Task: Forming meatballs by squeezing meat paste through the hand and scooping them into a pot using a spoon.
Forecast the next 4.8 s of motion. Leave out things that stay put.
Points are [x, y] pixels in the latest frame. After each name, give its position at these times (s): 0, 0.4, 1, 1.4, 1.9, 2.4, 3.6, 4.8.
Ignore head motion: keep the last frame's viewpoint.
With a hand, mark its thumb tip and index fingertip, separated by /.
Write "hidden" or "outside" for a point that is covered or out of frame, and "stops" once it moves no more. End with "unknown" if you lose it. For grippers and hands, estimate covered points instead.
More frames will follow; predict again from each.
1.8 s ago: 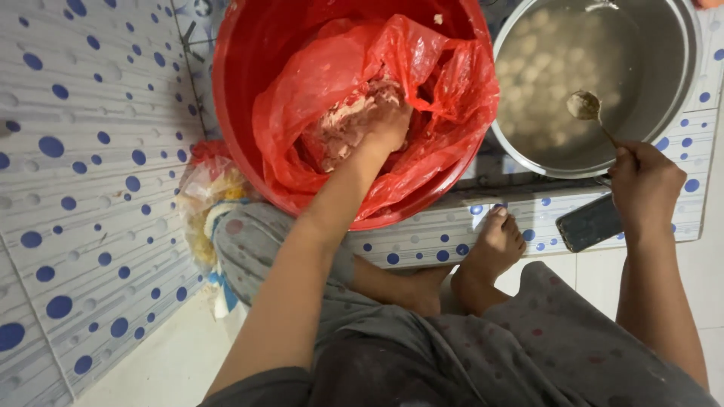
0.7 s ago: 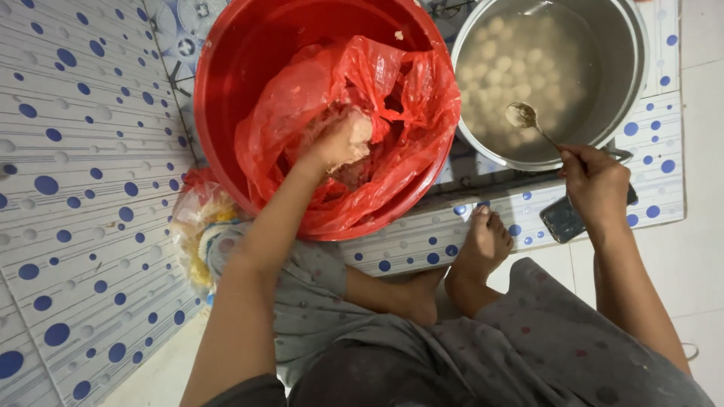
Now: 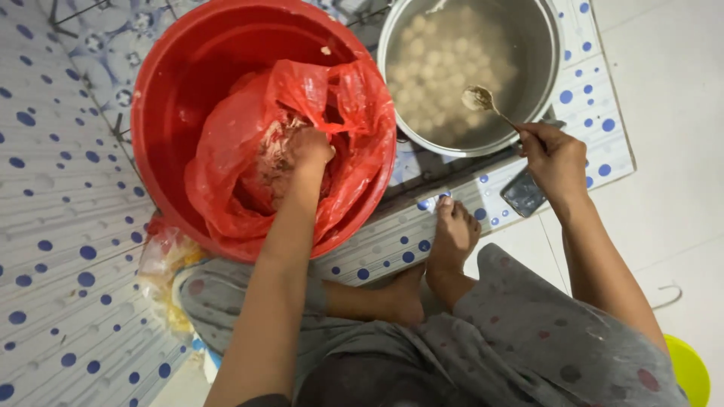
gold metal spoon: [496, 111] [482, 110] [479, 108] [481, 110] [479, 112] [474, 104] [459, 106] [326, 140]
pink meat paste: [288, 150] [293, 149] [304, 150] [274, 164] [288, 167] [294, 168] [278, 170] [275, 167]
left hand: [331, 150]/[320, 144] [326, 148]/[319, 146] [306, 153]/[309, 147] [272, 151]/[273, 159] [301, 155]/[283, 150] [318, 159]/[303, 148] [305, 167]/[289, 153] [311, 164]/[292, 145]
right hand: [525, 133]/[516, 127] [514, 131]/[509, 124] [510, 129]/[504, 126] [512, 132]/[507, 129] [512, 137]/[508, 138] [505, 128]/[500, 127] [491, 132]/[486, 130] [383, 168]/[364, 155]

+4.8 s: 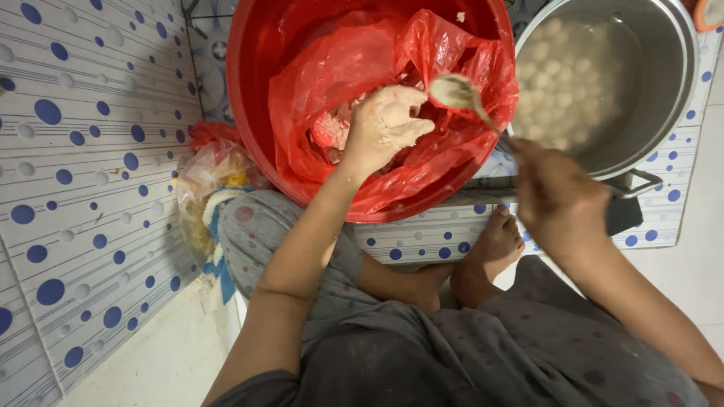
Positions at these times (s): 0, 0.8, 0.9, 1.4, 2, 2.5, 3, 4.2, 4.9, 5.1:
gold metal spoon: [477, 110] [438, 142] [453, 136] [633, 83] [646, 71] [558, 109] [561, 107] [572, 107] [570, 103] [569, 97]
pink meat paste: [390, 118] [368, 115] [372, 112] [377, 111] [382, 116] [383, 120] [380, 121] [390, 134] [388, 135] [381, 126]
raw meatball: hidden [411, 123] [430, 117] [620, 68] hidden hidden hidden hidden hidden hidden
left hand: [430, 129]/[421, 102] [411, 124]/[407, 121] [413, 123]/[406, 122] [362, 140]/[374, 110] [388, 141]/[380, 111] [389, 121]/[382, 108] [372, 100]/[377, 118] [410, 133]/[408, 117] [409, 128]/[404, 121] [416, 120]/[407, 124]
right hand: [527, 161]/[516, 141] [475, 167]/[466, 160] [500, 164]/[490, 158] [638, 115]/[631, 111] [655, 102]/[648, 98] [578, 130]/[573, 127] [582, 140]/[578, 128] [594, 143]/[589, 137] [593, 140]/[586, 134] [591, 139]/[584, 133]

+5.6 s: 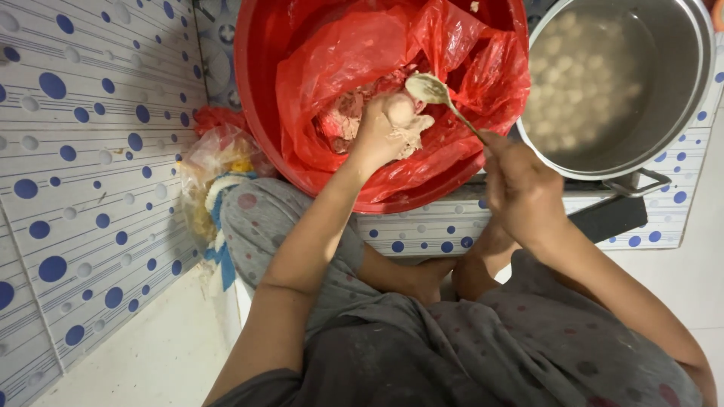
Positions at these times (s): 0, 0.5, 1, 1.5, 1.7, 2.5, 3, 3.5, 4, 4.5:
gold metal spoon: [450, 105] [443, 139] [574, 127] [595, 111] [595, 113] [586, 106] [586, 106] [584, 106] [584, 104] [528, 98]
pink meat paste: [400, 127] [376, 105] [387, 107] [394, 105] [391, 116] [397, 117] [386, 110] stops
raw meatball: [399, 111] [422, 123] [552, 117] [547, 104] hidden hidden hidden hidden hidden hidden
raw meatball: hidden hidden hidden hidden hidden hidden [405, 108] [402, 116] [401, 113] [440, 107]
left hand: [427, 125]/[420, 124] [415, 130]/[414, 124] [396, 130]/[407, 118] [383, 126]/[373, 129] [400, 111]/[401, 111] [412, 104]/[419, 104] [419, 101]/[401, 119] [425, 126]/[418, 119] [425, 121]/[418, 108] [434, 123]/[427, 102]
right hand: [492, 154]/[480, 138] [484, 164]/[476, 157] [592, 156]/[584, 145] [610, 147]/[606, 139] [609, 148]/[605, 141] [603, 143]/[599, 136] [603, 142]/[598, 135] [601, 142]/[595, 136] [601, 142]/[596, 135] [560, 149]/[555, 133]

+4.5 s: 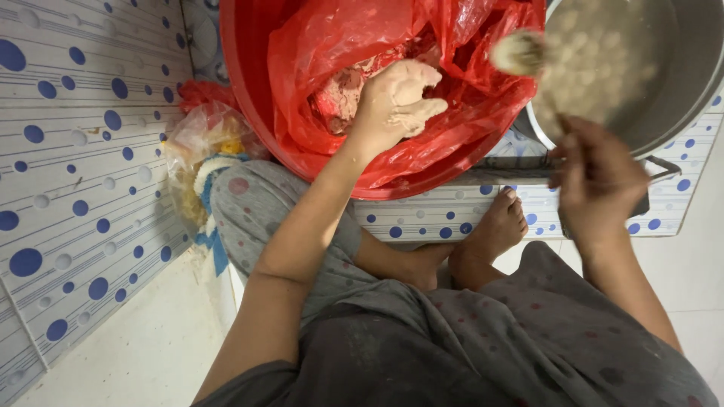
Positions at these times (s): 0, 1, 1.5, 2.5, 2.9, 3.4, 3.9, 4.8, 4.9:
gold metal spoon: [540, 81] [556, 100] [596, 86] [483, 137] [486, 137] [487, 134] [487, 133] [502, 104] [485, 98]
raw meatball: [443, 88] [531, 75] hidden hidden hidden hidden hidden hidden hidden
raw meatball: hidden hidden hidden [392, 93] [394, 96] [397, 100] [400, 105] [404, 97] [407, 99]
left hand: [436, 106]/[429, 83] [416, 96]/[409, 103] [424, 93]/[399, 102] [419, 98]/[405, 101] [433, 119]/[422, 104] [426, 117]/[415, 109] [425, 115]/[413, 111] [437, 112]/[429, 94] [438, 116]/[430, 95]
right hand: [570, 139]/[566, 120] [572, 142]/[565, 134] [601, 135]/[597, 127] [516, 170]/[508, 156] [518, 169]/[509, 157] [517, 168]/[509, 157] [517, 168]/[510, 155] [531, 148]/[527, 129] [519, 149]/[516, 127]

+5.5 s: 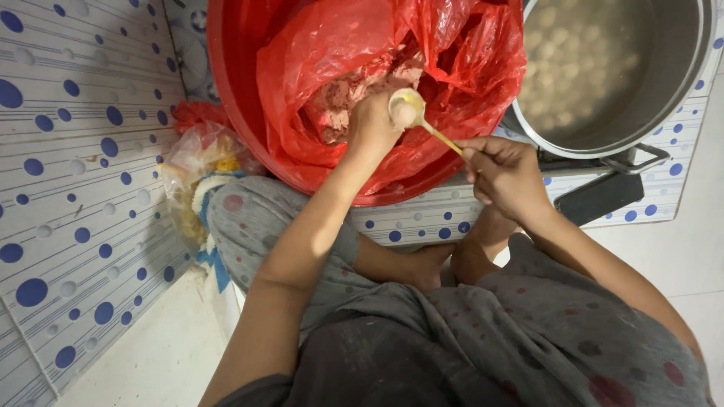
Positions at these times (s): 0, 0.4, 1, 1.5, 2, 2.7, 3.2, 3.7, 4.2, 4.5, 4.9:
gold metal spoon: [429, 128] [565, 78] [476, 119] [440, 146] [464, 132] [468, 130] [468, 130] [471, 127] [465, 97] [433, 105] [432, 135]
pink meat paste: [362, 98] [372, 98] [383, 112] [370, 101] [375, 101] [375, 104] [371, 103] [371, 103] [376, 104] [370, 108] [365, 96]
raw meatball: [403, 113] [546, 55] hidden hidden hidden hidden hidden hidden hidden hidden hidden
raw meatball: hidden hidden hidden hidden hidden hidden [388, 110] [381, 111] [393, 105] [390, 104] [405, 119]
left hand: [409, 116]/[403, 113] [400, 102]/[382, 113] [401, 103]/[394, 94] [414, 99]/[405, 90] [415, 114]/[406, 107] [411, 113]/[405, 110] [422, 115]/[403, 106] [406, 113]/[402, 110] [425, 116]/[416, 90] [418, 112]/[409, 99] [404, 120]/[400, 116]
right hand: [467, 151]/[457, 146] [580, 115]/[573, 110] [511, 147]/[503, 144] [481, 163]/[470, 156] [501, 160]/[492, 150] [503, 158]/[495, 146] [505, 158]/[496, 146] [505, 157]/[497, 146] [503, 142]/[493, 125] [480, 151]/[466, 135] [471, 157]/[460, 149]

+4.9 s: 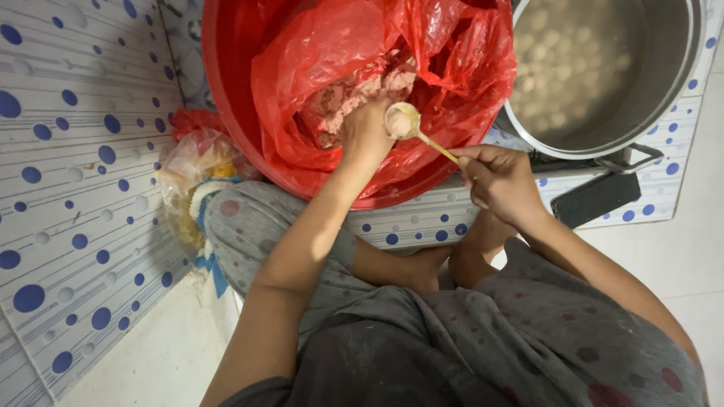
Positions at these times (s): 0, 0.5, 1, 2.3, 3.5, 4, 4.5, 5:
gold metal spoon: [424, 138] [582, 40] [455, 122] [452, 136] [471, 106] [427, 116] [498, 111] [648, 46]
raw meatball: [398, 123] [563, 24] hidden hidden hidden hidden hidden hidden
raw meatball: hidden hidden hidden hidden hidden [384, 111] [473, 86] hidden
left hand: [399, 123]/[395, 120] [392, 113]/[379, 124] [400, 103]/[382, 97] [402, 115]/[396, 114] [406, 120]/[400, 121] [415, 115]/[403, 120] [393, 116]/[391, 118] [385, 108]/[373, 118]
right hand: [464, 160]/[453, 152] [595, 75]/[589, 62] [496, 141]/[485, 145] [490, 163]/[481, 156] [509, 148]/[498, 139] [473, 164]/[462, 150] [526, 148]/[518, 142] [647, 77]/[651, 78]

